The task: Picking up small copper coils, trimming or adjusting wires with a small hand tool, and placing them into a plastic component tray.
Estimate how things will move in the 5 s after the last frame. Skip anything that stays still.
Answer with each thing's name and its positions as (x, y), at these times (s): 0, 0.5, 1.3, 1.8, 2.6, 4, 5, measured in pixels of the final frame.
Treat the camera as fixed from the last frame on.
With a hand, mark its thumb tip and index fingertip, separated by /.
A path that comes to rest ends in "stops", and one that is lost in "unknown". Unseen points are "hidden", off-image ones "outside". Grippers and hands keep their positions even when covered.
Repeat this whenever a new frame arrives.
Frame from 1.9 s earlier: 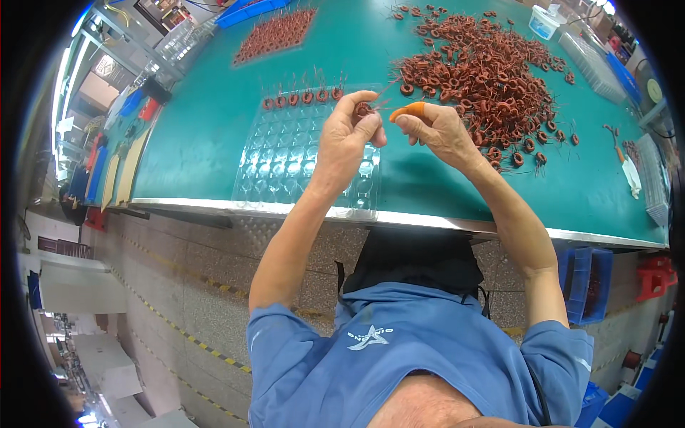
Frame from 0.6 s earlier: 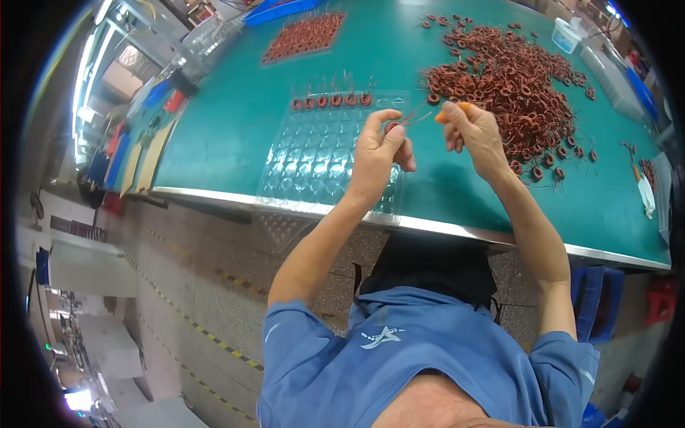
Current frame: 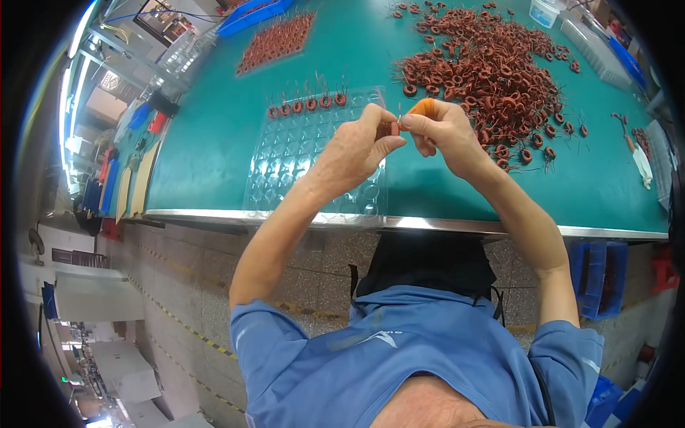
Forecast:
copper wire ring coil: (394, 127) (393, 123) (393, 130) (395, 133) (386, 134) (353, 98) (355, 99)
left hand: (400, 136)/(390, 123) (378, 122)/(373, 123) (383, 123)/(393, 120) (393, 129)/(407, 132) (378, 130)/(397, 134) (349, 91)/(346, 91) (333, 93)/(335, 93)
right hand: (404, 117)/(408, 128) (408, 119)/(414, 127) (406, 117)/(403, 121) (412, 108)/(397, 118) (395, 135)/(396, 113) (468, 144)/(470, 130) (456, 114)/(453, 103)

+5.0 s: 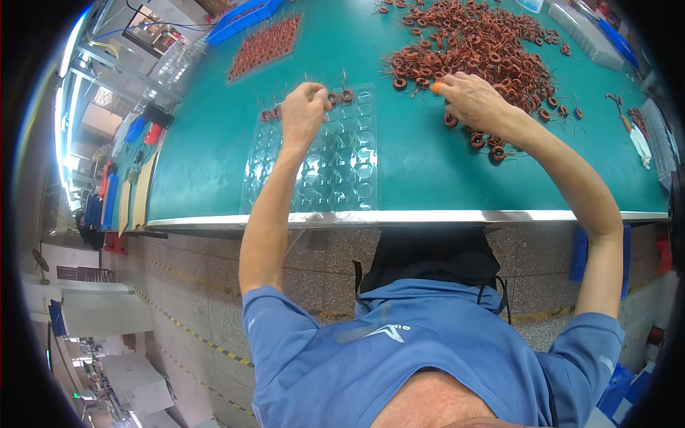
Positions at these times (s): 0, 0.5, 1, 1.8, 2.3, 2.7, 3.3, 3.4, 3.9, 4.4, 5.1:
copper wire ring coil: (451, 120) (443, 105) (414, 101) (400, 122) (394, 132) (389, 141) (388, 142) (388, 147) (404, 164) (414, 172) (411, 164)
left hand: (323, 92)/(325, 93) (380, 119)/(374, 108) (413, 95)/(417, 93) (403, 120)/(412, 117) (409, 141)/(421, 141) (387, 135)/(396, 126) (398, 148)/(395, 129) (398, 149)/(395, 131) (414, 167)/(416, 156) (413, 171)/(432, 154) (415, 159)/(427, 161)
right hand: (447, 105)/(443, 93) (433, 71)/(427, 58) (411, 71)/(415, 42) (425, 101)/(426, 102) (419, 141)/(436, 140) (415, 126)/(416, 111) (423, 125)/(417, 136) (425, 122)/(417, 137) (425, 121)/(424, 134) (447, 137)/(445, 138) (445, 137)/(434, 134)

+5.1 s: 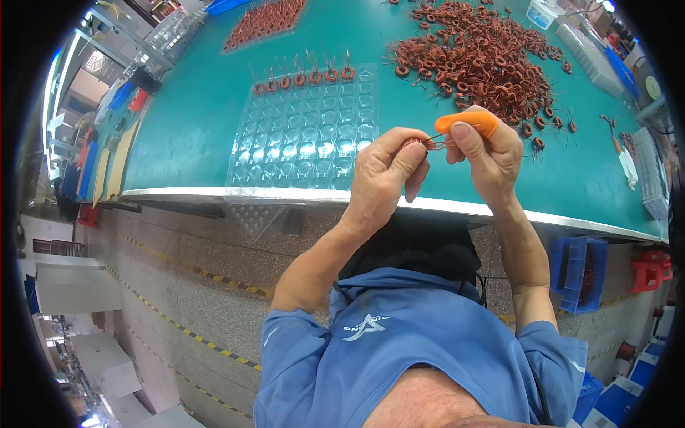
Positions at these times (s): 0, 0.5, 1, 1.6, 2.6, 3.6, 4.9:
copper wire ring coil: (414, 146) (405, 139) (409, 138) (410, 124) (398, 138) (375, 131) (375, 143)
left hand: (419, 141)/(430, 145) (400, 133)/(413, 138) (414, 147)/(415, 126) (416, 138)/(413, 114) (392, 159)/(400, 137) (377, 134)/(378, 114) (389, 143)/(388, 131)
right hand: (454, 123)/(441, 119) (455, 103)/(438, 102) (428, 127)/(422, 136) (427, 114)/(423, 121) (414, 120)/(405, 142) (395, 122)/(392, 120) (393, 133)/(396, 112)

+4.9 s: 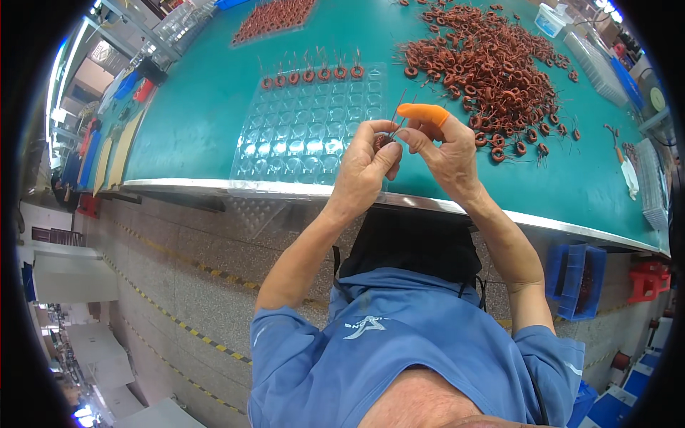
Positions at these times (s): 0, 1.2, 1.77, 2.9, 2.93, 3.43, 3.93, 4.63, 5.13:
copper wire ring coil: (383, 142) (374, 72) (376, 63) stops
copper wire ring coil: hidden hidden hidden (453, 79) (448, 88) (412, 138) (420, 137) (405, 125) (401, 119)
left hand: (397, 143)/(396, 131) (393, 155)/(391, 140) (401, 152)/(403, 140) (431, 113)/(420, 93) (435, 111)/(424, 92) (407, 113)/(420, 122) (434, 146)/(436, 126) (422, 118)/(425, 120) (415, 125)/(411, 111)
right hand: (401, 133)/(405, 112) (374, 56)/(370, 52) (482, 108)/(484, 98) (464, 85)/(465, 98) (460, 90)/(460, 106) (438, 146)/(420, 124) (432, 116)/(430, 113) (442, 108)/(433, 118) (436, 113)/(426, 129)

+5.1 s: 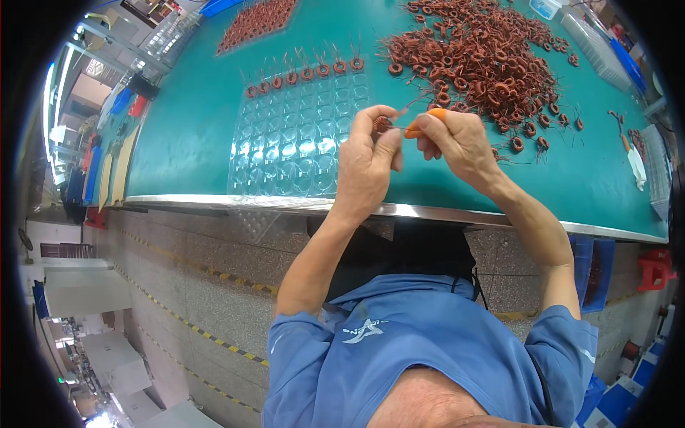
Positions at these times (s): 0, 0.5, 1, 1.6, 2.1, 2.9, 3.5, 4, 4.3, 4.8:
copper wire ring coil: (382, 125) (385, 129) (390, 134) (393, 136) (384, 133) (389, 140) (398, 124) (410, 147) (410, 138) (410, 125)
left hand: (397, 131)/(393, 115) (401, 132)/(394, 118) (400, 137)/(401, 129) (403, 138)/(415, 131) (391, 131)/(406, 122) (384, 127)/(409, 133) (400, 125)/(396, 111) (408, 162)/(415, 138) (413, 154)/(401, 134) (408, 131)/(408, 122)
right hand: (419, 116)/(412, 133) (430, 104)/(413, 130) (430, 101)/(420, 101) (432, 108)/(434, 118) (440, 105)/(420, 103) (431, 123)/(414, 119) (421, 115)/(413, 132) (419, 132)/(417, 144) (419, 127)/(421, 139) (431, 115)/(429, 127)

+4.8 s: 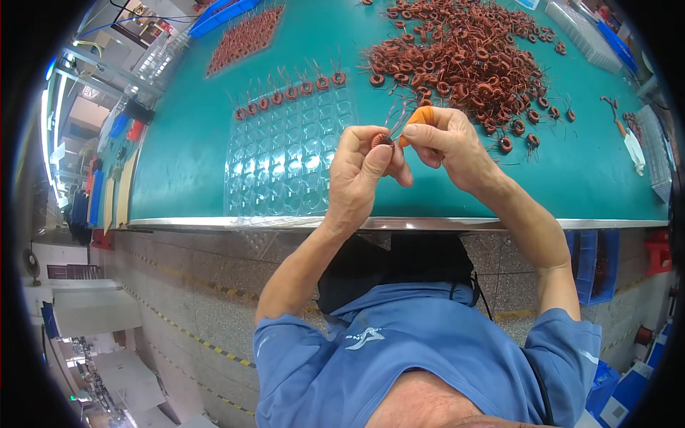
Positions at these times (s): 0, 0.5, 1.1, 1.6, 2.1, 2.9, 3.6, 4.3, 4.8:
copper wire ring coil: (382, 142) (377, 146) (372, 142) (313, 92) (340, 90) stops
copper wire ring coil: hidden hidden hidden hidden hidden (407, 146) (393, 135) (389, 143) (391, 137)
copper wire ring coil: hidden hidden (419, 119) (419, 119) (419, 119) (417, 131) stops
left hand: (384, 147)/(386, 136) (378, 140)/(392, 129) (371, 132)/(377, 125) (321, 89)/(322, 88) (339, 80)/(335, 80) (401, 109)/(405, 108) (404, 144)/(401, 142) (382, 119)/(395, 136) (409, 142)/(398, 117)
right hand: (407, 127)/(408, 139) (395, 132)/(386, 119) (423, 95)/(412, 96) (414, 106)/(407, 104) (421, 104)/(414, 96) (453, 72)/(448, 67) (426, 96)/(424, 73) (402, 112)/(398, 123) (405, 112)/(398, 115)

